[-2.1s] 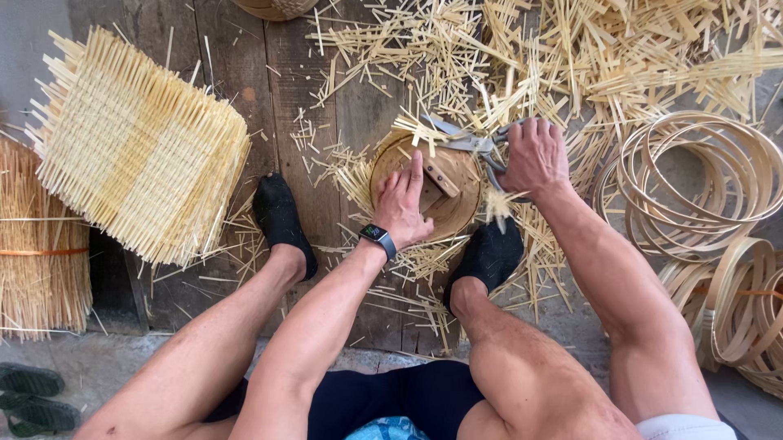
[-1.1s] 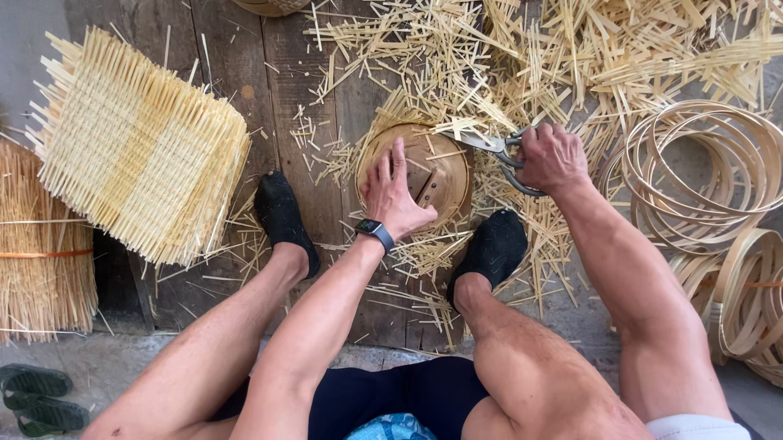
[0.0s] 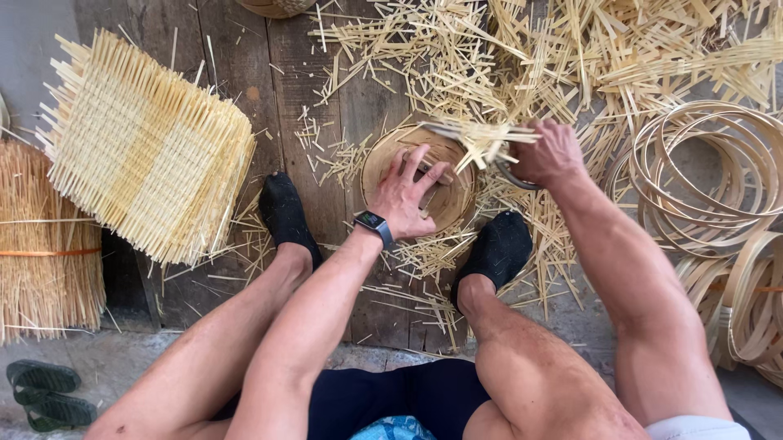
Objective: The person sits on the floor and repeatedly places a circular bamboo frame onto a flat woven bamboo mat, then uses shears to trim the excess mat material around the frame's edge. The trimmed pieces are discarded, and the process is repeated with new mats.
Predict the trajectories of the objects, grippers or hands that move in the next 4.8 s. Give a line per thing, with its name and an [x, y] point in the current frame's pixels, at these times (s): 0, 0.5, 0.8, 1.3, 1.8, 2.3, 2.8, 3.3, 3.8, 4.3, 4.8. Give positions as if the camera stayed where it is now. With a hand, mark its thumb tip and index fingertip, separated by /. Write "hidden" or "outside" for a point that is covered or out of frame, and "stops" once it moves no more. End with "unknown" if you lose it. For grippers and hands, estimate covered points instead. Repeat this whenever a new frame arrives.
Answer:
large metal shears: [489, 142] [594, 108] [622, 94] stops
round wooden mold with handle: [420, 181] [426, 187] [442, 194] [441, 195] [441, 170] [459, 140] [500, 173] [557, 174] [545, 173] [545, 175] [501, 167]
round woven bamboo tray: [420, 180] [425, 187] [440, 195] [440, 194] [438, 169] [447, 132] [439, 138] [415, 145] [421, 100] outside outside
left hand: [427, 218]/[447, 161] [423, 126]/[417, 122] [466, 137]/[460, 133] [399, 170]/[390, 164] [416, 204]/[416, 200] [422, 167]/[416, 152] [403, 104]/[407, 115] [481, 175]/[457, 142] [433, 158]/[439, 144] outside [355, 32]/[346, 2]
right hand: [513, 156]/[526, 132] [527, 151]/[564, 131] [491, 173]/[497, 179] [485, 202]/[486, 202] [490, 192]/[488, 195] [502, 167]/[528, 138] [542, 178]/[535, 145] [604, 193]/[577, 161] [590, 195]/[570, 162] [591, 195]/[573, 163] [553, 184]/[522, 146]

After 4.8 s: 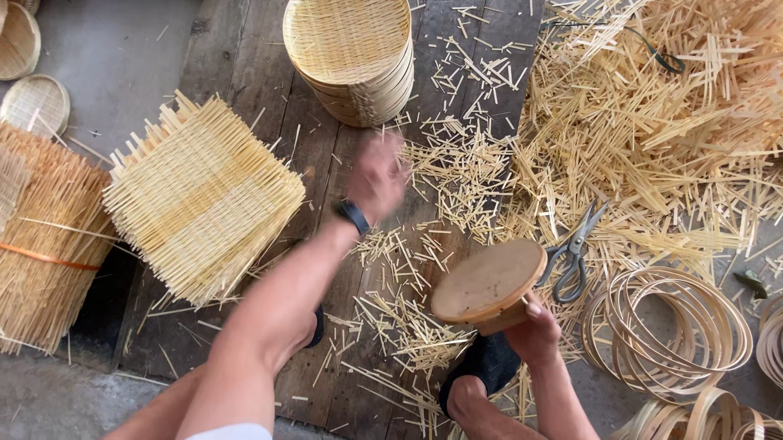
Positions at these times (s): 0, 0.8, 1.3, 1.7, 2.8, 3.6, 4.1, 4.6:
round wooden mold with handle: [489, 285] [448, 240] [441, 238] [441, 238] hidden hidden hidden hidden
woven bamboo mat: [203, 196] [207, 187] [202, 175] [213, 163] [454, 241] [445, 235] stops
thin bamboo hoop: hidden hidden hidden hidden hidden outside [522, 281] [442, 237]
left hand: [398, 161]/[397, 141] [250, 234]/[217, 195] [235, 202]/[229, 190] [228, 193]/[224, 182] [405, 240]/[400, 228] [495, 257]/[498, 260] [439, 225]/[453, 238] [385, 209]/[387, 208]
right hand: [532, 306]/[506, 272] [481, 278]/[471, 281] [502, 273]/[490, 273] [508, 277]/[494, 277] [507, 261]/[516, 254] [771, 353]/outside [633, 266]/[602, 290] [510, 251]/[519, 244]

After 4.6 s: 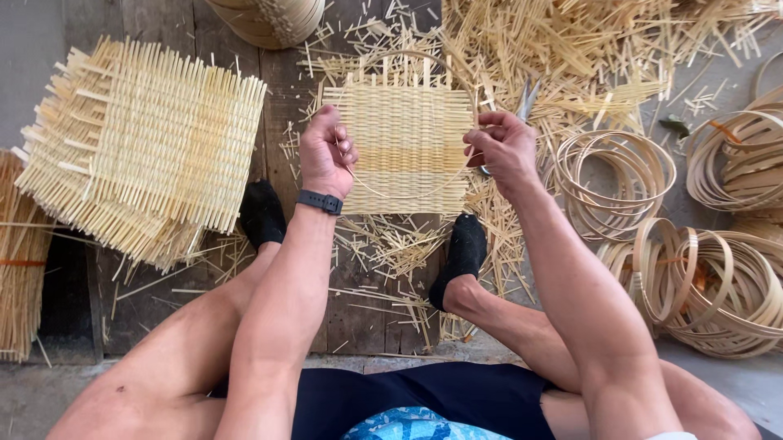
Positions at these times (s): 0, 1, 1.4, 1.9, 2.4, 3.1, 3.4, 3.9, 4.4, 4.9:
large metal shears: [519, 120] [519, 120] [519, 120] [519, 120] [519, 120] [519, 120] [519, 120] [519, 120] [529, 157] [467, 169]
round wooden mold with handle: hidden hidden hidden hidden hidden hidden [433, 142] [380, 175] [397, 174] [404, 185]
woven bamboo mat: [398, 147] [398, 147] [398, 147] [403, 145] [406, 144] [404, 167] [438, 144] [380, 178] [398, 178] [402, 189]
thin bamboo hoop: [399, 132] [402, 150] [405, 147] [403, 149] [404, 149] [402, 165] [437, 143] [381, 175] [400, 172] [406, 183]
left hand: [332, 115]/[334, 115] [350, 152]/[342, 148] [354, 147]/[347, 145] [390, 112]/[383, 92] [397, 100]/[400, 98] [412, 126]/[388, 118] [427, 151]/[410, 143] [395, 207]/[366, 172] [420, 207]/[415, 147] [433, 198]/[375, 161]
right hand: [470, 129]/[477, 120] [455, 154]/[461, 148] [458, 155]/[463, 148] [393, 215]/[403, 142] [385, 200]/[389, 145] [448, 100]/[443, 113] [565, 165]/[571, 174] [484, 175]/[502, 164] [503, 191]/[509, 187] [475, 195]/[495, 178]

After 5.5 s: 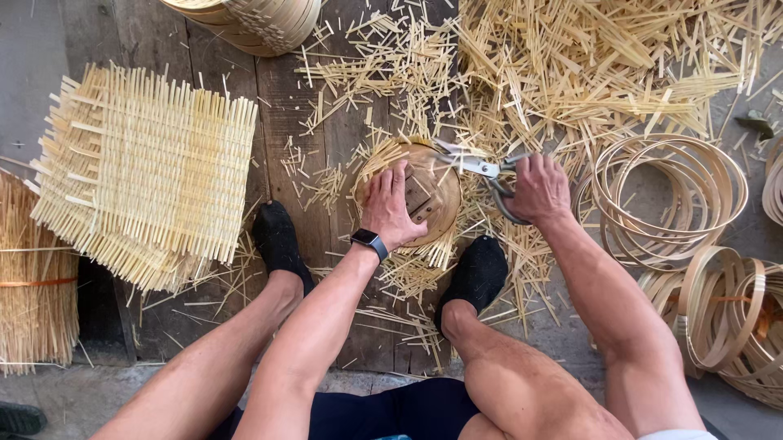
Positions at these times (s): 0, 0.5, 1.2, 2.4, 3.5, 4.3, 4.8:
large metal shears: [489, 170] [478, 169] [479, 161] [472, 157] [489, 159] [559, 111] [559, 111]
round wooden mold with handle: [409, 193] [408, 195] [408, 200] [411, 201] [410, 201] [416, 216] [416, 211]
woven bamboo mat: [407, 194] [407, 193] [406, 198] [410, 198] [410, 201] [416, 216] [416, 211]
thin bamboo hoop: [409, 193] [408, 195] [408, 200] [411, 201] [410, 201] [416, 213] [416, 211]
left hand: [423, 224]/[404, 158] [438, 213]/[379, 168] [407, 232]/[420, 166] [413, 242]/[410, 163] [406, 247]/[432, 177] [416, 162]/[410, 160] [395, 159]/[388, 163]
right hand: [492, 185]/[517, 167] [494, 185]/[517, 164] [496, 178]/[518, 155] [497, 175]/[513, 152] [503, 173]/[522, 158] [467, 193]/[471, 186] [464, 207]/[468, 205]

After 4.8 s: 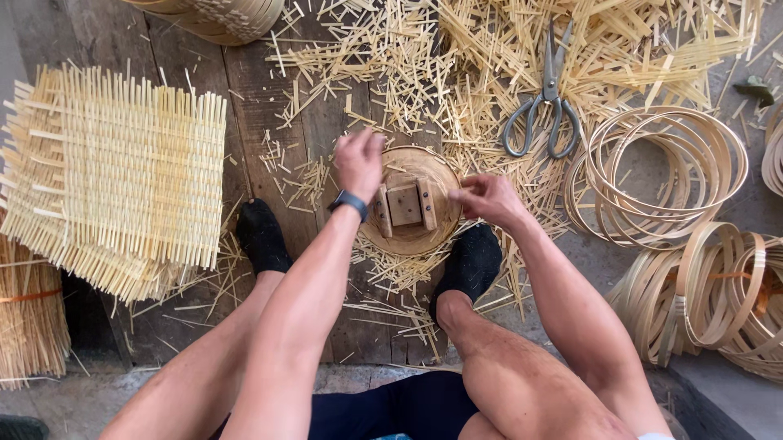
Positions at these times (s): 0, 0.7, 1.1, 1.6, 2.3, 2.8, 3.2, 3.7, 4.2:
round wooden mold with handle: [407, 202] [408, 183] [404, 182] [429, 184] [523, 184] [520, 186] [508, 185] [480, 190] [403, 165]
woven bamboo mat: [407, 202] [408, 183] [404, 181] [406, 181] [376, 159] outside outside outside outside
thin bamboo hoop: [407, 202] [408, 183] [404, 181] [413, 180] [376, 159] outside outside outside outside
left hand: [382, 148]/[375, 152] [371, 209]/[374, 205] [374, 211]/[372, 206] [370, 187]/[381, 164] [422, 200]/[420, 177] outside outside outside [353, 160]/[345, 140]
right hand: [456, 196]/[461, 193] [455, 209]/[452, 209] [445, 201]/[457, 188] [452, 193]/[453, 172] [558, 195]/[542, 165] [556, 196]/[538, 169] [541, 192]/[525, 173] [514, 196]/[500, 176] [469, 161]/[444, 161]

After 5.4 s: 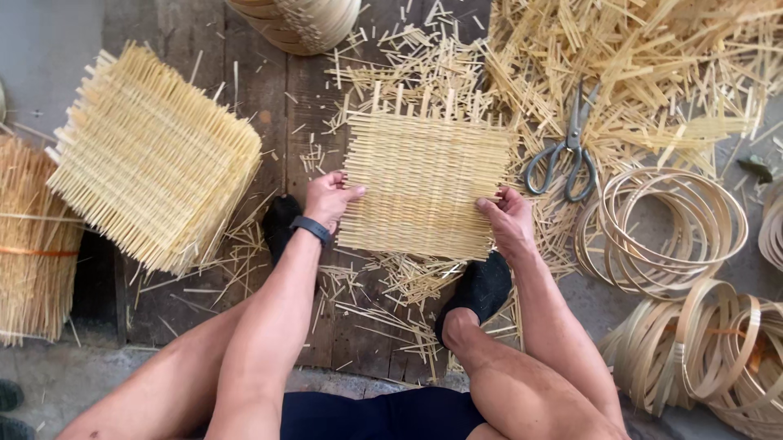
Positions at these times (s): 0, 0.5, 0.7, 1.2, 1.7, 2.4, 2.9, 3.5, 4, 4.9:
thin bamboo hoop: hidden hidden [701, 224] [742, 247] [570, 145] [431, 195] [424, 191] [429, 189] [430, 188] [427, 181]
left hand: [366, 187]/[354, 172] [362, 182]/[347, 161] [347, 160]/[313, 139] [389, 161]/[362, 130] [444, 186]/[479, 189] [353, 168]/[361, 179] [367, 183]/[365, 167] [375, 181]/[369, 171] [377, 179]/[371, 173] [429, 126]/[432, 124]
right hand: [481, 202]/[487, 195] [620, 231]/[644, 219] [686, 250]/[684, 246] [734, 281]/[733, 269] [622, 265]/[603, 251] [510, 186]/[504, 192] [480, 200]/[487, 193] [487, 195]/[493, 192] [490, 196]/[494, 195] [397, 230]/[398, 195]

